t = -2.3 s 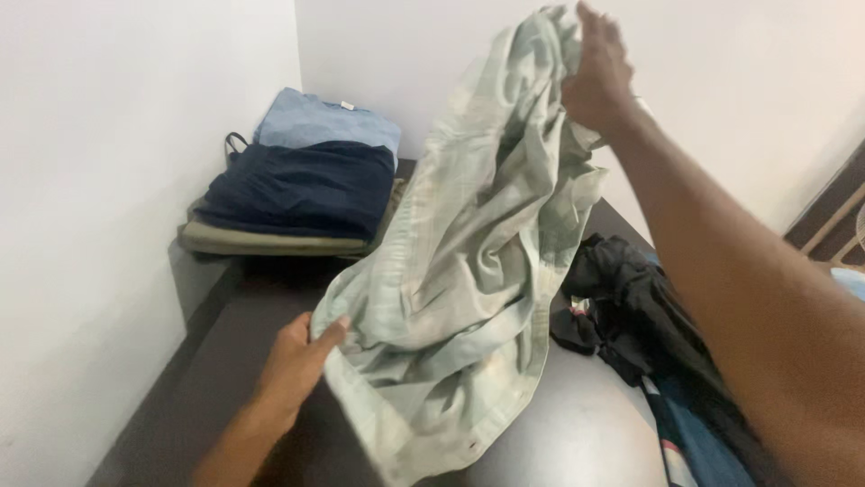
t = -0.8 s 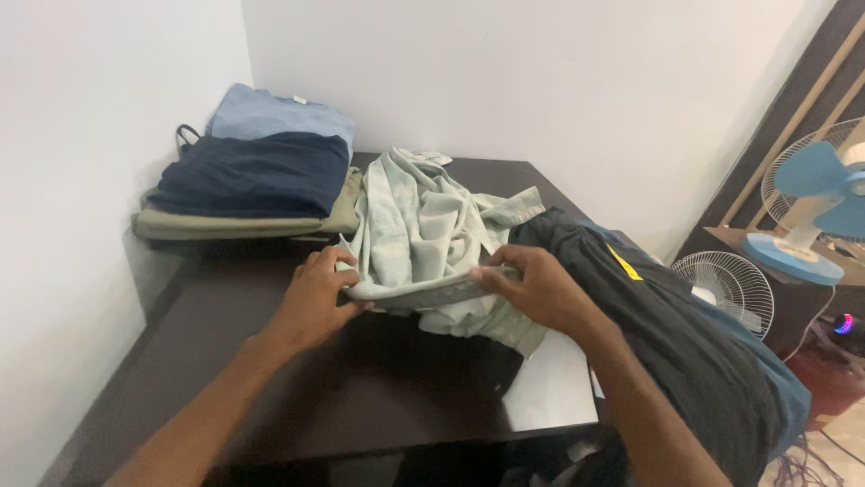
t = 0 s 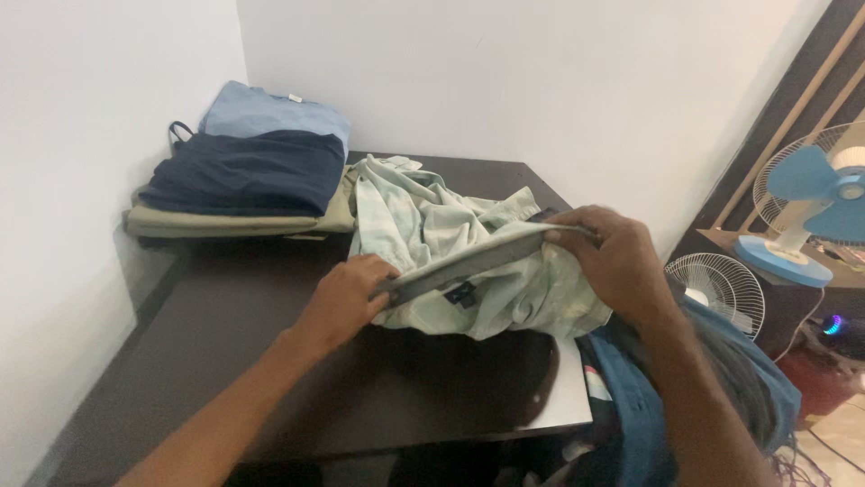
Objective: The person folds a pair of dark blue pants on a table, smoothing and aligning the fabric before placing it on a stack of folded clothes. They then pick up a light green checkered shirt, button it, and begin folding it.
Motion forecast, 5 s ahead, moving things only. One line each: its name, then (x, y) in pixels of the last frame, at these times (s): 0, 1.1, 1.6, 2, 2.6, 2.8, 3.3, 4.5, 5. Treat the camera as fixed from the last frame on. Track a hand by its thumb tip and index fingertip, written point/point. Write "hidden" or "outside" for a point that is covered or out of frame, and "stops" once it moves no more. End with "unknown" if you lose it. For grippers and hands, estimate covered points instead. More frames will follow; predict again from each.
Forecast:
light green checkered shirt: (453, 250) (463, 207) (453, 236) (496, 193) (488, 212) (527, 244) (469, 280) (304, 205) (402, 244)
left hand: (391, 299)/(392, 275) (338, 144)/(329, 121) (434, 201)/(424, 198) (462, 188)/(426, 113) (324, 101)/(290, 87) (403, 309)/(389, 274) (476, 185)/(455, 137) (177, 111)/(158, 101) (385, 311)/(373, 306)
right hand: (552, 238)/(553, 230) (624, 123)/(626, 126) (461, 230)/(485, 167) (525, 127)/(516, 103) outside (662, 11)/outside (440, 91)/(423, 37) (430, 233)/(416, 222) (448, 237)/(476, 206)

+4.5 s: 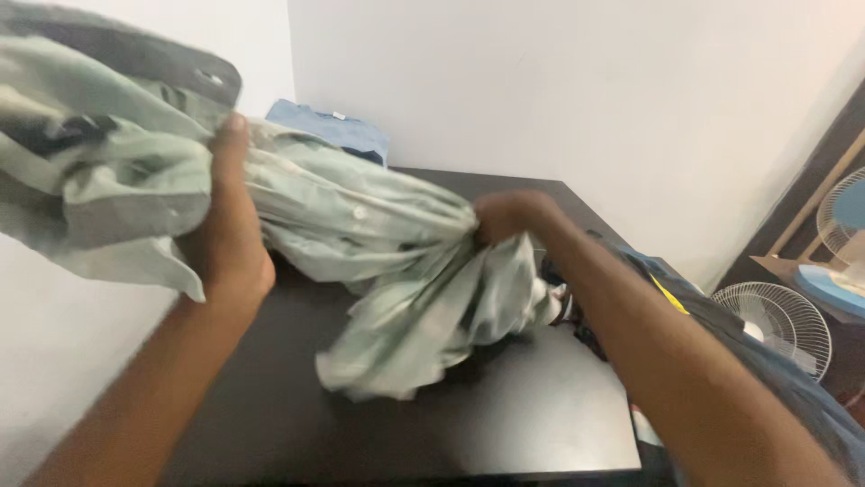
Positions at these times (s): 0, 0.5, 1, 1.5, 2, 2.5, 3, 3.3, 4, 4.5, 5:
light green checkered shirt: (345, 223) (438, 264) (455, 298) (453, 278) (467, 282) (457, 296) (456, 285) (461, 282) (465, 284) (456, 291) (447, 289)
left hand: (232, 127)/(213, 117) (422, 336)/(407, 329) (465, 412)/(466, 365) (379, 289)/(346, 257) (429, 338)/(413, 305) (365, 313)/(344, 282) (416, 374)/(411, 357) (395, 351)/(405, 332) (365, 335)/(381, 322) (339, 316)/(336, 315) (299, 303)/(280, 287)
right hand: (468, 254)/(453, 242) (485, 258)/(514, 227) (456, 287)/(460, 269) (464, 244)/(496, 212) (500, 314)/(523, 293) (522, 407)/(529, 338) (535, 354)/(526, 341) (555, 353)/(545, 345) (553, 350)/(587, 331) (555, 352)/(554, 349) (551, 359)/(561, 353)

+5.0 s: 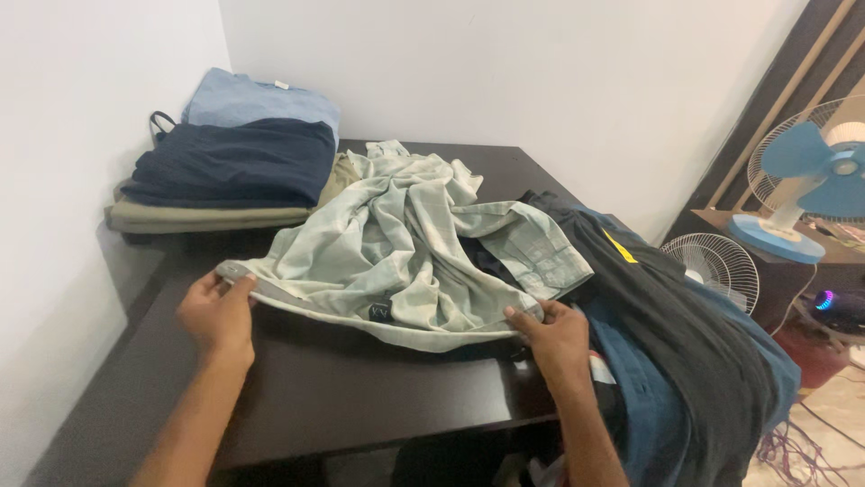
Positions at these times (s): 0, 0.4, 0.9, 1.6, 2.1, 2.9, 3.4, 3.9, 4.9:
left hand: (250, 276)/(228, 261) (373, 343)/(370, 320) (360, 337)/(352, 326) (387, 307)/(374, 304) (380, 306)/(371, 303) (382, 321)/(371, 300) stops
right hand: (507, 308)/(517, 302) (395, 344)/(394, 319) (394, 342)/(401, 334) (388, 312)/(397, 307) (384, 311)/(393, 310) (385, 308)/(387, 313) (387, 315)/(384, 306) (387, 312)/(383, 306) (380, 301)/(381, 308)

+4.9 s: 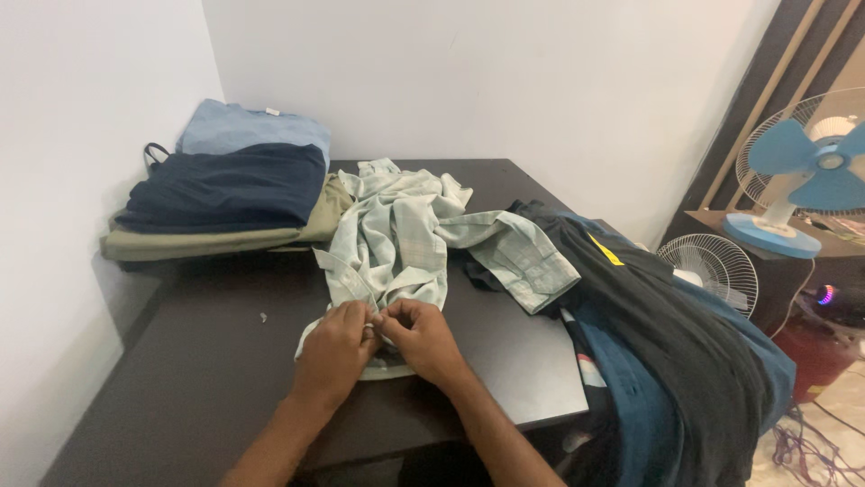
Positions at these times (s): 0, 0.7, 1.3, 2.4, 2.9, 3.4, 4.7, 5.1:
light green checkered shirt: (397, 254) (397, 247) (393, 250) (390, 281) (396, 278) stops
left hand: (377, 333)/(365, 319) (376, 316)/(374, 302) (368, 317)/(358, 320) (338, 282)/(331, 286) (367, 311)/(363, 296) (361, 298)/(361, 289) (374, 319)/(373, 307) (359, 301)/(363, 292)
right hand: (377, 317)/(378, 324) (390, 306)/(388, 314) (406, 306)/(415, 309) (410, 292)/(413, 298) (375, 320)/(379, 301) (383, 306)/(394, 309) (378, 316)/(384, 315) (389, 309)/(388, 313)

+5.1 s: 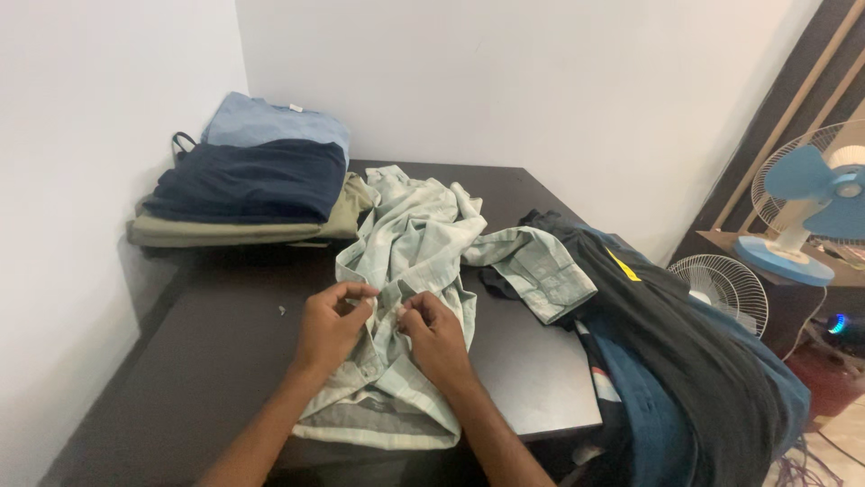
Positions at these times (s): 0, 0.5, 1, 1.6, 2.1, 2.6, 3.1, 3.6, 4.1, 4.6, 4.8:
light green checkered shirt: (412, 281) (410, 279) (412, 279) (412, 283) (413, 282) (414, 282) (412, 282) (406, 286) (412, 302) stops
left hand: (373, 302)/(376, 294) (387, 321)/(391, 307) (386, 321)/(385, 304) (388, 326)/(392, 306) (385, 314)/(385, 302) (390, 324)/(385, 314) (384, 316)/(382, 316) (363, 317)/(356, 294) (374, 304)/(338, 346) (403, 274)/(396, 269) (406, 306)/(400, 301)
right hand: (402, 312)/(400, 316) (393, 323)/(395, 322) (392, 321)/(395, 323) (395, 321)/(397, 326) (396, 319)/(398, 324) (394, 314)/(394, 322) (394, 311)/(394, 321) (402, 319)/(407, 299) (422, 309)/(429, 335) (416, 297)/(421, 298) (416, 300)/(421, 299)

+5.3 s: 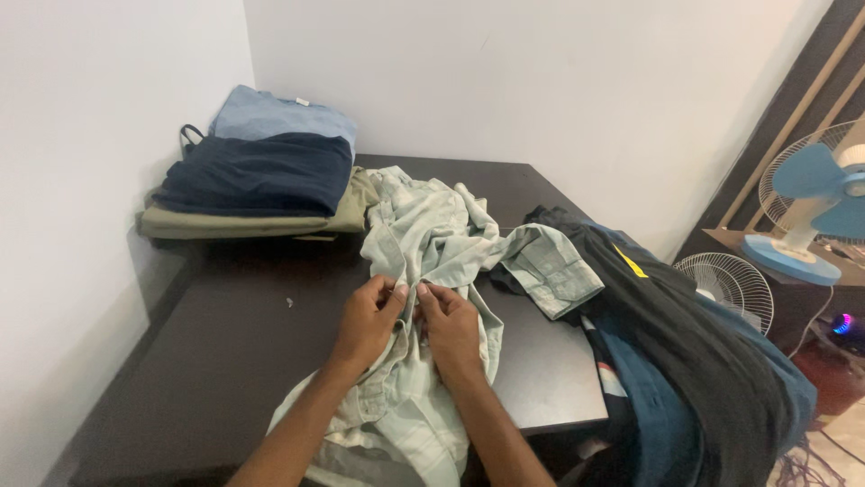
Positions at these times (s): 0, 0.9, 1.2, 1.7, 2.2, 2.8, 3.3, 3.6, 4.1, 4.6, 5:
light green checkered shirt: (419, 298) (419, 295) (419, 293) (418, 302) (419, 307) (408, 310) (394, 324) (380, 319) (388, 271) (393, 292) (378, 247)
left hand: (405, 288)/(403, 297) (411, 294)/(408, 294) (389, 285)/(397, 284) (380, 293)/(379, 277) (400, 307)/(403, 297) (299, 257)/(301, 261) (338, 301)/(316, 310) (235, 243)/(245, 247) (234, 238)/(194, 196) (285, 317)/(290, 313) (248, 137)/(253, 137)
right hand: (421, 290)/(415, 289) (420, 292)/(417, 292) (415, 288)/(420, 289) (439, 280)/(434, 271) (442, 285)/(430, 284) (488, 288)/(478, 285) (427, 330)/(417, 325) (458, 333)/(470, 318) (555, 240)/(539, 246) (441, 406)/(437, 298) (493, 240)/(489, 227)

